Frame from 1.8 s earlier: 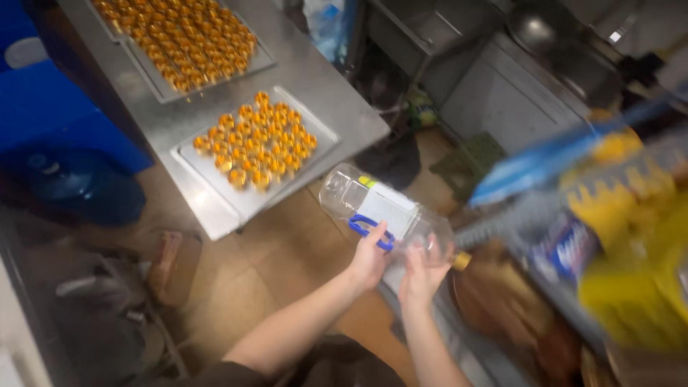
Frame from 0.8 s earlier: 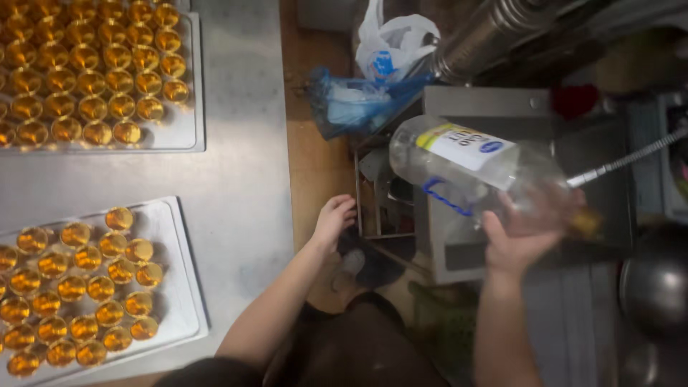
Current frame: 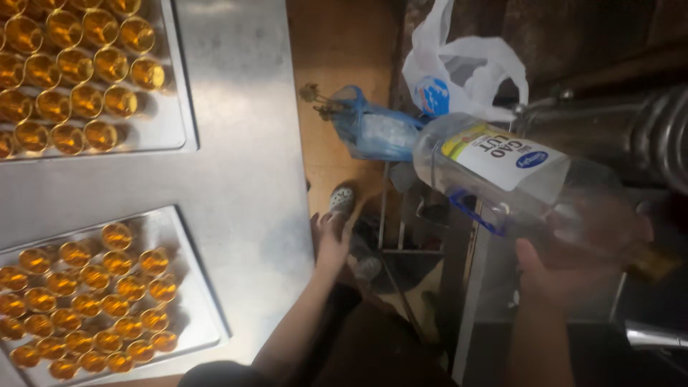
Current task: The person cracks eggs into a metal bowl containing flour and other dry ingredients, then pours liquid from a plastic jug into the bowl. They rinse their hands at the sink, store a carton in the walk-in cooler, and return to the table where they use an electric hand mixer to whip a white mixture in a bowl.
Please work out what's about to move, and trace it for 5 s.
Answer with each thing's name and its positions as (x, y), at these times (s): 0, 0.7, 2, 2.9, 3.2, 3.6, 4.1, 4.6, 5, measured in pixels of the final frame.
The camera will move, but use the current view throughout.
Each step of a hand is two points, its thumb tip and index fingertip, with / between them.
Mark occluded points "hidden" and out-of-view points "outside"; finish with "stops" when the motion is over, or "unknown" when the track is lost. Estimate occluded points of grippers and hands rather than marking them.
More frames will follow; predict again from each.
clear plastic oil bottle: (527, 191) (450, 140) (500, 103) (419, 105) hidden hidden hidden hidden hidden
white plastic bag: (457, 73) (457, 73) (450, 51) (424, 79) (433, 75) (433, 75) (433, 75) (433, 75) hidden
left hand: (347, 224)/(330, 208) (360, 90)/(362, 101) (423, 14)/(427, 19) (358, 83)/(362, 76) (334, 118)/(321, 96) (415, 261)/(414, 235) (493, 298)/(494, 274) (521, 262)/(507, 251) (505, 261)/(490, 245)
right hand: (522, 244)/(636, 223) (444, 177)/(502, 127) (483, 139)/(567, 92) (365, 96)/(371, 69) (428, 193)/(435, 168) (568, 327)/(566, 314) outside outside (526, 240)/(519, 253)

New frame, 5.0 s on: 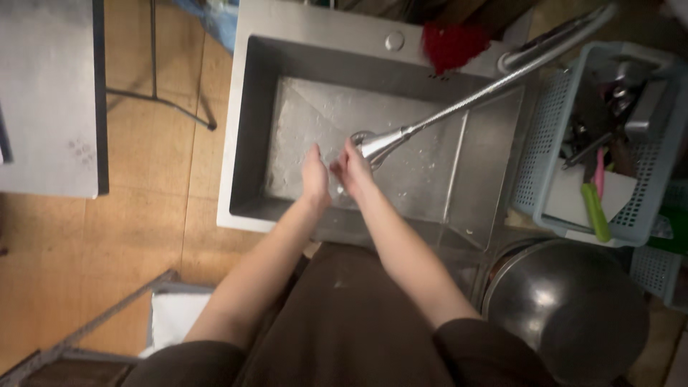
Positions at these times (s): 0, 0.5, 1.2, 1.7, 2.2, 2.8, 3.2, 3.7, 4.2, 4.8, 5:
red mesh scrubber: (453, 47) (453, 47) (360, 165) (346, 166) (330, 167) (342, 168) (348, 162) (466, 67) stops
left hand: (314, 136)/(323, 140) (339, 134)/(358, 140) (298, 154)/(310, 156) (313, 149)/(335, 152) (323, 140)/(334, 152) (306, 173)/(305, 166) (321, 163)/(321, 157) (325, 166)/(325, 162) (304, 193)/(304, 185) (298, 204)/(300, 197) (314, 191)/(316, 182)
right hand: (345, 127)/(340, 141) (372, 125)/(367, 132) (375, 122)/(365, 129) (312, 143)/(314, 150) (347, 166)/(338, 163) (344, 139)/(336, 147) (352, 136)/(343, 140) (466, 50)/(470, 42) (376, 160)/(386, 141) (359, 171)/(361, 158) (349, 166)/(347, 162)

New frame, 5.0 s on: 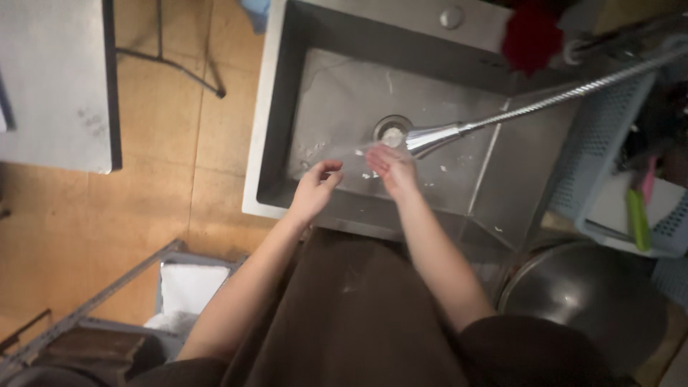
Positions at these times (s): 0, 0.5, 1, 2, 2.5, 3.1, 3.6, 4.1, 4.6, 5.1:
chrome flexible faucet sprayer: (432, 139) (432, 139) (439, 156) (430, 150) (441, 137) (491, 168) (509, 167) (519, 132) (516, 190) (493, 171)
left hand: (341, 172)/(341, 162) (360, 135)/(359, 129) (333, 162)/(334, 155) (314, 173)/(315, 165) (305, 180)/(307, 172) (301, 182)/(304, 173) (320, 180)/(323, 170) (320, 179)/(323, 170) (346, 178)/(350, 168) (324, 185)/(326, 174)
right hand: (376, 146)/(373, 141) (388, 135)/(391, 131) (414, 153)/(425, 140) (548, 95)/(581, 69) (414, 139)/(432, 119) (467, 178)/(480, 159) (492, 179)/(501, 163) (506, 147)/(519, 127) (501, 210)/(516, 202) (483, 184)/(494, 167)

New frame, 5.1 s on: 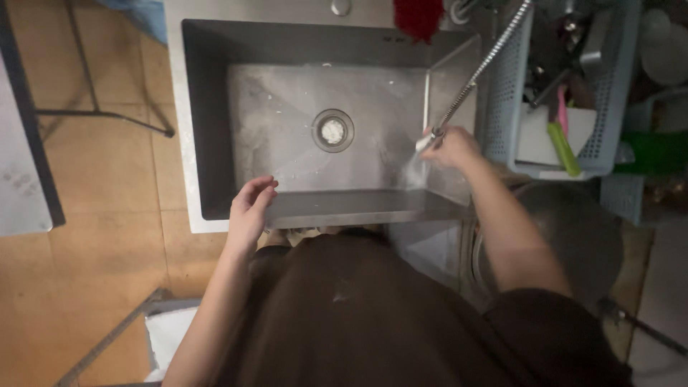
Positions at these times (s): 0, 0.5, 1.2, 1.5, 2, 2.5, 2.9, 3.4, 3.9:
chrome flexible faucet sprayer: (429, 141) (412, 78) (329, 100) (375, 138) (366, 146) (361, 149) (332, 122) (321, 100) (331, 114)
left hand: (270, 190)/(272, 180) (255, 199)/(256, 190) (239, 191)/(236, 180) (282, 169)/(265, 149) (279, 169)/(270, 154) (260, 175)/(252, 162) (259, 173)/(252, 161) (267, 178)/(260, 165) (264, 184)/(254, 169)
right hand: (426, 155)/(432, 137) (397, 86)/(410, 60) (320, 113)/(320, 92) (365, 154)/(365, 137) (357, 162)/(360, 149) (356, 165)/(355, 149) (323, 139)/(323, 121) (338, 102)/(345, 88) outside

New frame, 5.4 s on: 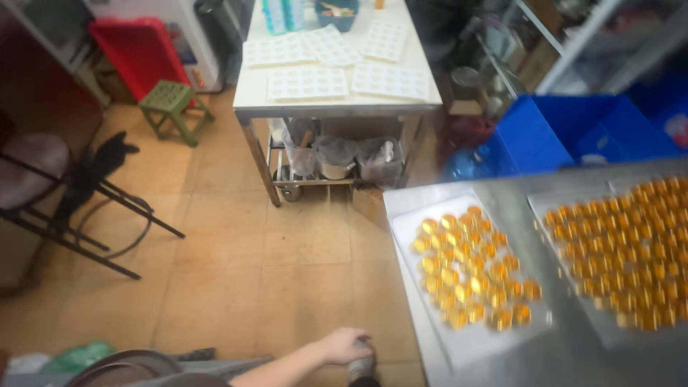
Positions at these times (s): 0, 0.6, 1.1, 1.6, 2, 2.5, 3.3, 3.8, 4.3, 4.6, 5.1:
teal milk carton: (294, 14) (294, 14) (294, 14) (294, 14) (308, 7) (253, 72) (355, 340) outside outside outside outside
left hand: (376, 355)/(375, 338) (235, 206)/(239, 215) (163, 107)/(165, 110) (196, 64)/(201, 67) (224, 50)/(228, 54) (247, 97)/(252, 103) (346, 263)/(351, 269) outside outside outside outside
right hand: (384, 379)/(388, 368) (272, 207)/(277, 208) (281, 36)/(300, 28) (294, 42)/(317, 34) (316, 32)/(335, 13) (236, 98)/(255, 106) (333, 340)/outside outside outside outside outside

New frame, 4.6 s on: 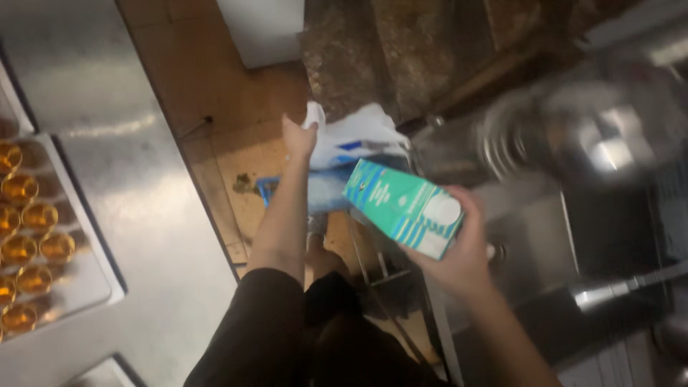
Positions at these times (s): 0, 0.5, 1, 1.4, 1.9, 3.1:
white plastic bag: (349, 134) (308, 142) (303, 162) (330, 156) (330, 156) hidden
teal milk carton: (403, 206) (335, 164) (327, 172) (332, 156) (332, 156) hidden
left hand: (321, 112)/(276, 99) (276, 168)/(278, 147) (262, 169)/(269, 171) (248, 217)/(241, 204) outside outside
right hand: (402, 242)/(450, 190) (344, 189)/(374, 142) (307, 177)/(294, 147) (339, 232)/(340, 209) (311, 386)/(303, 373) outside

